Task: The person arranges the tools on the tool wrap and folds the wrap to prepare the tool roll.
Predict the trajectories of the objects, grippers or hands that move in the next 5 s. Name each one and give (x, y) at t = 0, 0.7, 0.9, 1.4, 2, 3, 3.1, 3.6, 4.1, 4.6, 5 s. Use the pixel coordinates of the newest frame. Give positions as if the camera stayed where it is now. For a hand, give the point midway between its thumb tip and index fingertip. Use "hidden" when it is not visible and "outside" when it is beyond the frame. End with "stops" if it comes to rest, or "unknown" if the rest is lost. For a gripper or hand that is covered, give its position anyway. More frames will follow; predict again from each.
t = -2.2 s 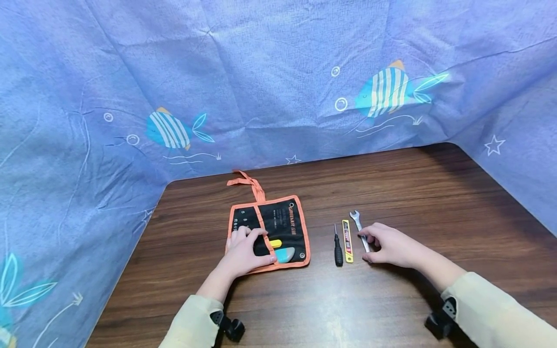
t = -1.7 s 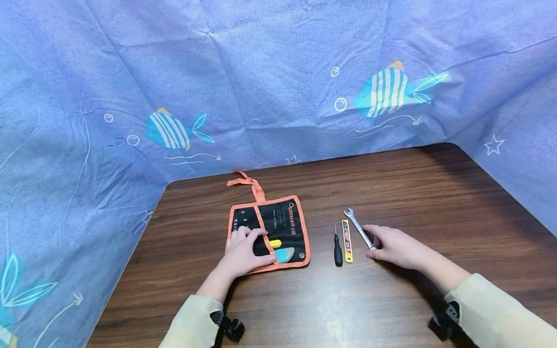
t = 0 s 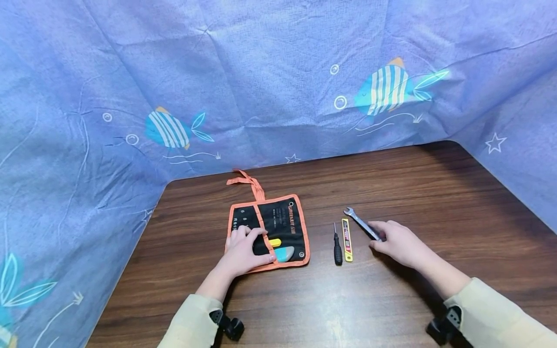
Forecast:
silver open-end wrench: (364, 225) (366, 215) (364, 212) (360, 209) (356, 203) (308, 217) (305, 219) (291, 225) (283, 227) stops
right hand: (371, 234) (378, 220) (374, 216) (368, 212) (366, 208) (317, 218) (314, 220) (300, 224) (288, 228) (284, 230) (279, 231)

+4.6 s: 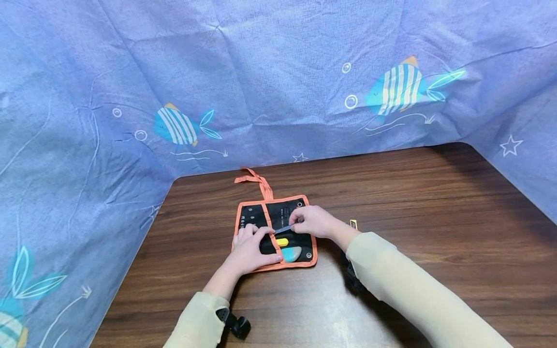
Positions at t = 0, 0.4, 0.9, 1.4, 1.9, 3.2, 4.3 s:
right hand: (292, 229) (287, 230) (286, 232) (304, 230) (307, 230) (291, 233) (291, 233)

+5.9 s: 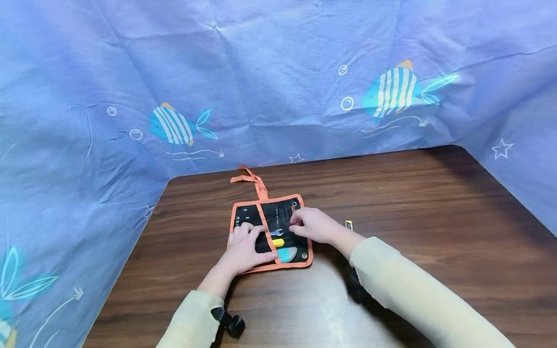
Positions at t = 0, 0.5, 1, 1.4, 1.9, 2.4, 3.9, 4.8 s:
flat yellow utility knife with red and black label: (349, 225) (349, 225) (349, 225) (349, 225) (353, 239) (353, 238) (361, 234) (349, 215)
right hand: (291, 228) (312, 227) (331, 225) (338, 230) (345, 235) (347, 241) (361, 235) (357, 224)

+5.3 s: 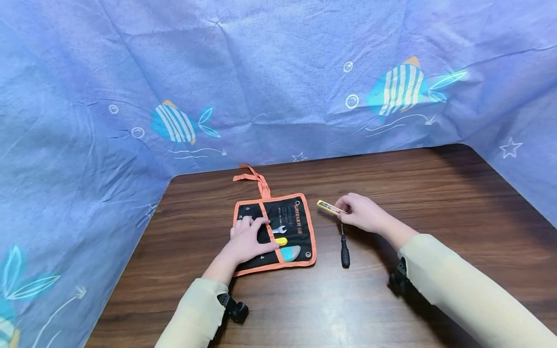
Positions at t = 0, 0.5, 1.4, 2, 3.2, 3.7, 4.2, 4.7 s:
flat yellow utility knife with red and black label: (334, 210) (314, 213) (291, 218) (285, 222) stops
right hand: (340, 214) (319, 216) (293, 219) (286, 224) (301, 219) stops

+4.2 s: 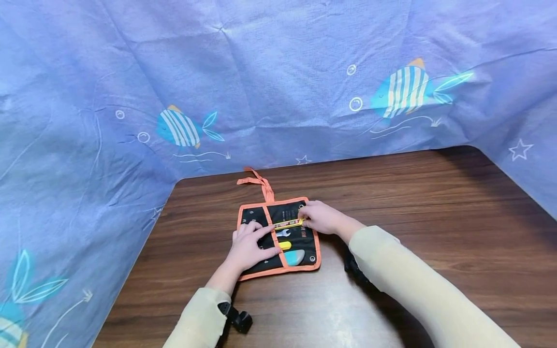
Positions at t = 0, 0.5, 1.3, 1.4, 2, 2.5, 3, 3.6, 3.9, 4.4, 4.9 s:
flat yellow utility knife with red and black label: (288, 224) (287, 224) (282, 225) (283, 226) (281, 226) stops
right hand: (301, 224) (302, 224) (294, 226) (293, 227) (288, 228) (281, 230) (278, 230) (279, 227) (288, 222) (319, 211) (327, 218)

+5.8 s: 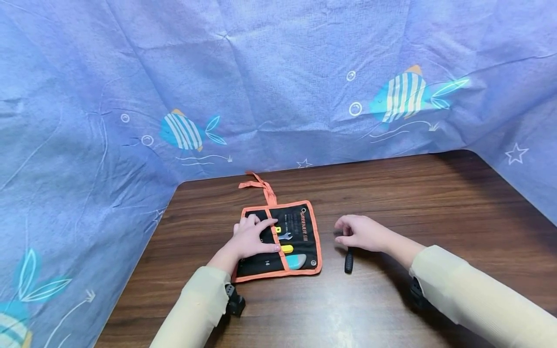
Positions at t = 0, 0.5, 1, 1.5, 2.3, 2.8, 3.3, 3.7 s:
black-handled screwdriver: (349, 255) (350, 255) (357, 258) (362, 252) (344, 229) (325, 219) (309, 217) (297, 216)
right hand: (337, 236) (341, 247) (353, 251) (364, 254) (358, 237) (337, 223) (315, 218) (303, 219)

